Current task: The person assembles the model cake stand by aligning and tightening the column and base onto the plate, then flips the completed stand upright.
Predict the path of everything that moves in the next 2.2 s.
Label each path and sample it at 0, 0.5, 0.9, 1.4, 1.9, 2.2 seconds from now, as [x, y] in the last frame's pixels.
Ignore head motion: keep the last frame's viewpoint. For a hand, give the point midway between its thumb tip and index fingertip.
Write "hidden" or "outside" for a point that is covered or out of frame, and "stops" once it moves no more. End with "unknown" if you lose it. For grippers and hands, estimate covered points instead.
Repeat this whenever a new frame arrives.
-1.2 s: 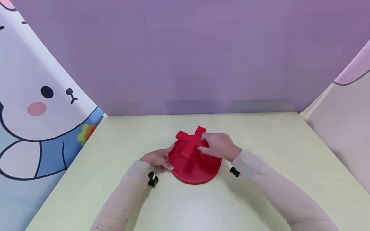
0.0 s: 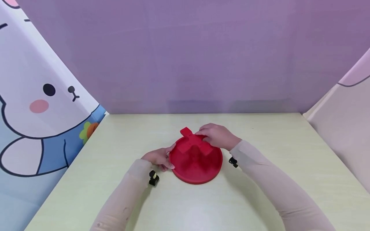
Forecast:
right hand: [199, 139] [199, 142] [199, 144] [201, 147] stops

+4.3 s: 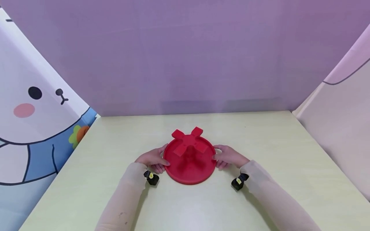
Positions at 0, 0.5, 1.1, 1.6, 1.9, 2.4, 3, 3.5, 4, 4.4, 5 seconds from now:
red plastic cake stand: [190, 158] [190, 158] [190, 157] [190, 157] [193, 155] [195, 150] [193, 151] [191, 154] [191, 151] [192, 148] [197, 142]
left hand: [168, 155] [168, 155] [164, 154] [166, 155] [170, 154] [169, 151] [165, 153] [164, 154] [165, 155] [167, 154] [164, 146]
right hand: [211, 153] [210, 154] [212, 153] [213, 153] [216, 149] [219, 147] [220, 156] [217, 159] [214, 159] [215, 154] [224, 146]

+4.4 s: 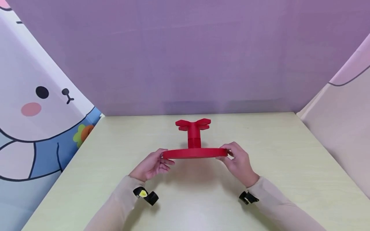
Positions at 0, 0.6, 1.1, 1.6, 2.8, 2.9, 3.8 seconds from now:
red plastic cake stand: [194, 147] [199, 141] [197, 140] [196, 141] [192, 145] stops
left hand: [169, 153] [166, 145] [167, 145] [168, 143] [166, 139] stops
right hand: [216, 153] [226, 145] [225, 143] [223, 139] [218, 140] stops

